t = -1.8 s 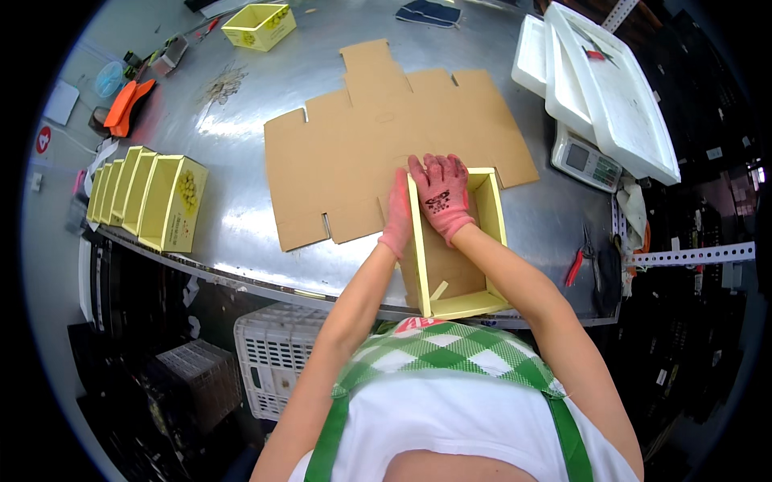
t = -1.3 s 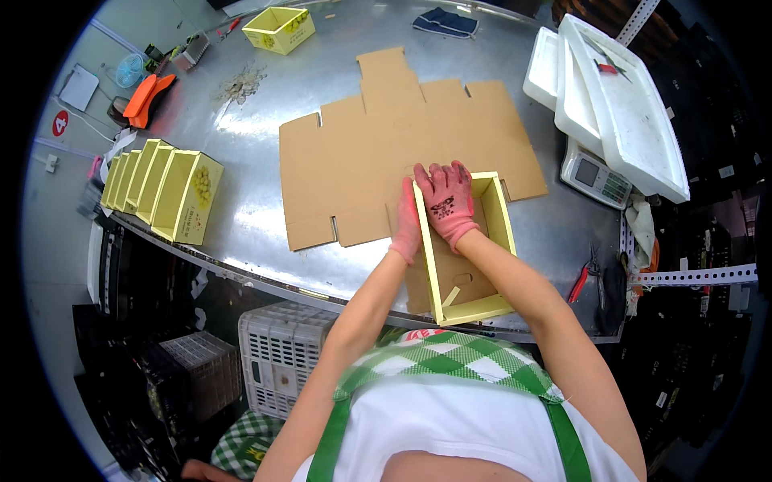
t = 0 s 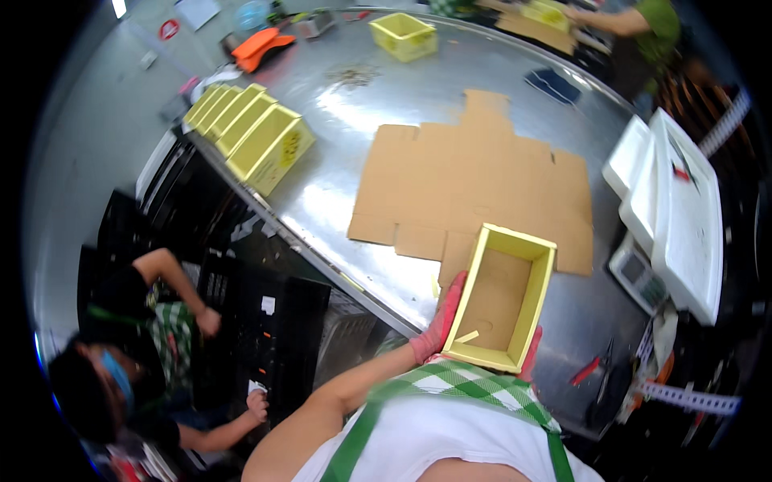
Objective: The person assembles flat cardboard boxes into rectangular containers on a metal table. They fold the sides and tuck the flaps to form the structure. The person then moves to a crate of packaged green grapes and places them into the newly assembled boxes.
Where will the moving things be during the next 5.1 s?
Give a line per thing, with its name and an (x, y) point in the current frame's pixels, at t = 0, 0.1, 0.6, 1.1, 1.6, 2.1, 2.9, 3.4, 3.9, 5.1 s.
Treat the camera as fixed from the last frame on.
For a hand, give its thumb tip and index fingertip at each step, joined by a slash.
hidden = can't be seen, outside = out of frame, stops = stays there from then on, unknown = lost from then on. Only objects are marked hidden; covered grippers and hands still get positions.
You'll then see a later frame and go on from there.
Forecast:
yellow cardboard grape box: (499, 298) (496, 291) (436, 232) (454, 101) (432, 71) stops
foldable yellow and brown cardboard box: (475, 199) (475, 199) (475, 199) (475, 199) (475, 199) (484, 199) (467, 204) (472, 207) (488, 206) (500, 197)
left hand: (457, 285)/(471, 272) (458, 282)/(471, 264) (394, 226)/(403, 215) (445, 258)/(431, 235) (444, 264)/(430, 239) (377, 201)/(363, 207) (451, 213)/(433, 183) (441, 218)/(402, 204) (442, 211)/(427, 164) (439, 167)/(436, 147)
right hand: (543, 326)/(529, 307) (537, 319)/(522, 301) (482, 270)/(477, 241) (478, 101)/(476, 99) (461, 165)/(469, 150) (576, 245)/(592, 253) (572, 238)/(583, 214) (525, 234)/(551, 224) (537, 223)/(548, 210) (549, 186)/(561, 158)

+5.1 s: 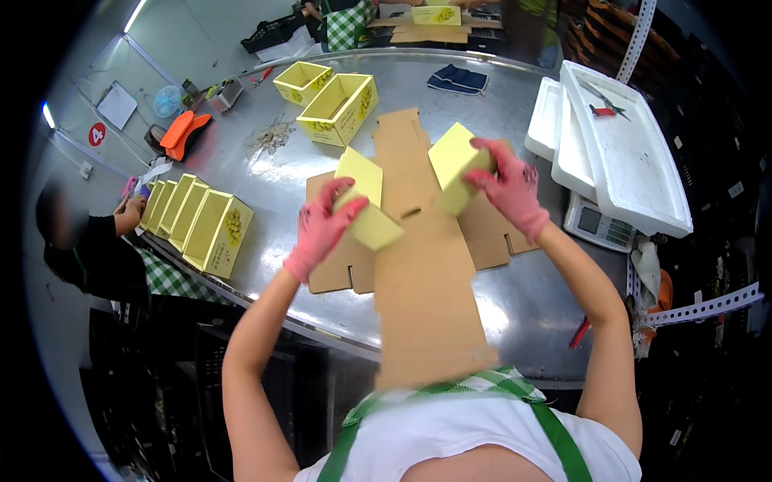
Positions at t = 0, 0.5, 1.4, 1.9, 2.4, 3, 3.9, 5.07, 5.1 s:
foldable yellow and brown cardboard box: (413, 217) (424, 276) (416, 270) (423, 269) (419, 265) (417, 240) (426, 222) (421, 255) (421, 256)
left hand: (361, 205)/(354, 187) (395, 366)/(429, 350) (394, 350)/(417, 334) (389, 342)/(418, 327) (396, 329)/(420, 310) (413, 302)/(412, 293) (416, 268)/(393, 244) (380, 273)/(367, 248) (387, 271)/(373, 249)
right hand: (468, 183)/(471, 152) (480, 343)/(445, 340) (473, 315)/(449, 316) (477, 334)/(455, 329) (468, 324)/(445, 310) (450, 297)/(445, 287) (449, 293)/(453, 257) (445, 321)/(426, 313) (446, 321)/(425, 313)

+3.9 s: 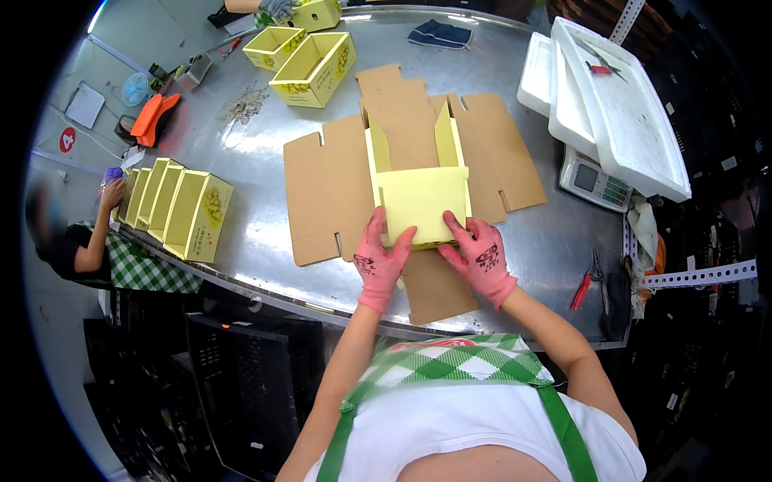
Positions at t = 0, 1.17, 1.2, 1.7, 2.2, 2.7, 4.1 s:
foldable yellow and brown cardboard box: (416, 181) (412, 216) (412, 217) (420, 216) (408, 206) (410, 205) (421, 265)
left hand: (408, 231)/(382, 206) (371, 239)/(355, 213) (378, 236)/(361, 213) (381, 238)/(381, 222) (381, 236)/(363, 207) (441, 283)/(453, 268) (426, 221)/(423, 204)
right hand: (445, 255)/(448, 217) (443, 285)/(421, 278) (445, 285)/(420, 277) (451, 289)/(413, 283) (432, 281)/(414, 255) (471, 229)/(456, 214) (440, 213)/(429, 199)

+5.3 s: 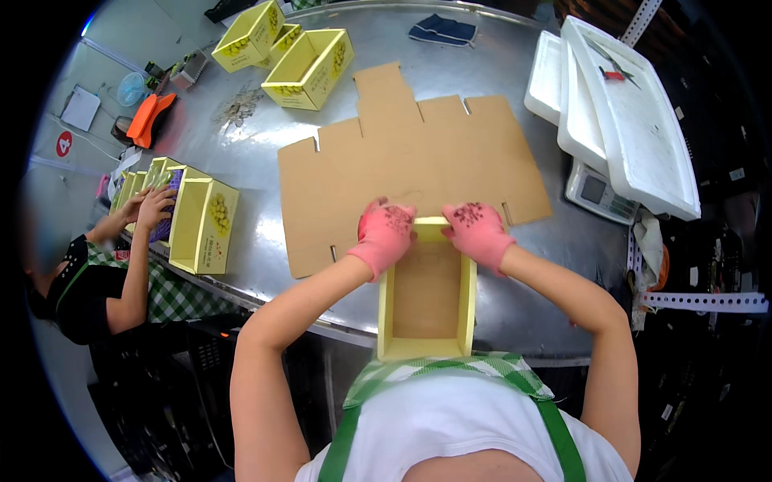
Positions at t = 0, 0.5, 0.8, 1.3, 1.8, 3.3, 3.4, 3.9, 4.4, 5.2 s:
foldable yellow and brown cardboard box: (427, 289) (426, 288) (437, 270) (441, 268) (436, 277) (338, 134) (321, 83) (288, 32) (288, 32) hidden
left hand: (407, 237)/(401, 220) (451, 227)/(443, 190) (452, 215)/(446, 200) (454, 212)/(450, 196) (384, 195)/(409, 195) (265, 156)/(274, 138) (292, 173)/(289, 160) (363, 227)/(347, 206) (478, 415)/(482, 385) outside
right hand: (449, 230)/(456, 222) (470, 207)/(456, 209) (481, 212)/(463, 209) (483, 190)/(471, 186) (417, 213)/(405, 176) (379, 118)/(380, 117) (361, 81)/(363, 79) (335, 141)/(348, 113) (521, 440)/(522, 440) (485, 479)/(484, 474)

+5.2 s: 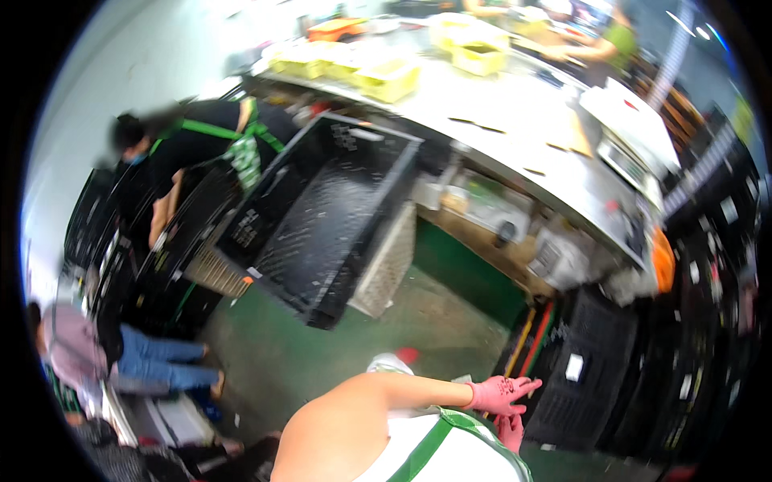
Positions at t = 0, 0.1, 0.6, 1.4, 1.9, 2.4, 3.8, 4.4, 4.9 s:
left hand: (520, 411)/(540, 380) (529, 440)/(551, 416) outside outside unknown
right hand: (504, 417)/(504, 413) (505, 449)/(507, 443) outside outside unknown

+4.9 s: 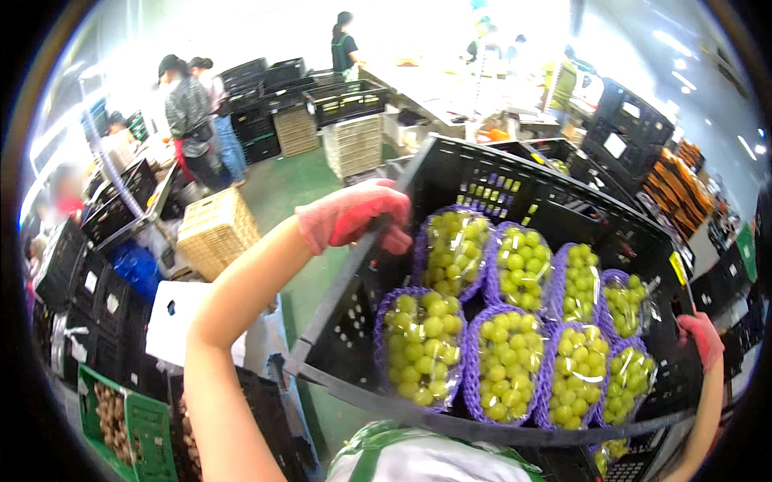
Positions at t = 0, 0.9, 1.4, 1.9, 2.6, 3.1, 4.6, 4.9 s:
black plastic crate of packaged green grapes: (507, 307) (334, 239) (263, 231) (269, 200) (263, 143) (256, 130) (260, 125) (260, 125)
left hand: (408, 208)/(402, 190) (215, 227)/(214, 227) (175, 265)/(173, 264) (199, 230)/(194, 230) (213, 161)/(209, 162) (222, 142)/(214, 148) (227, 129)/(221, 135) (227, 127)/(223, 132)
right hand: (684, 321)/(682, 324) (442, 168)/(448, 166) (319, 171)/(324, 174) (315, 157)/(319, 159) (298, 112)/(301, 113) (282, 103)/(282, 104) stops

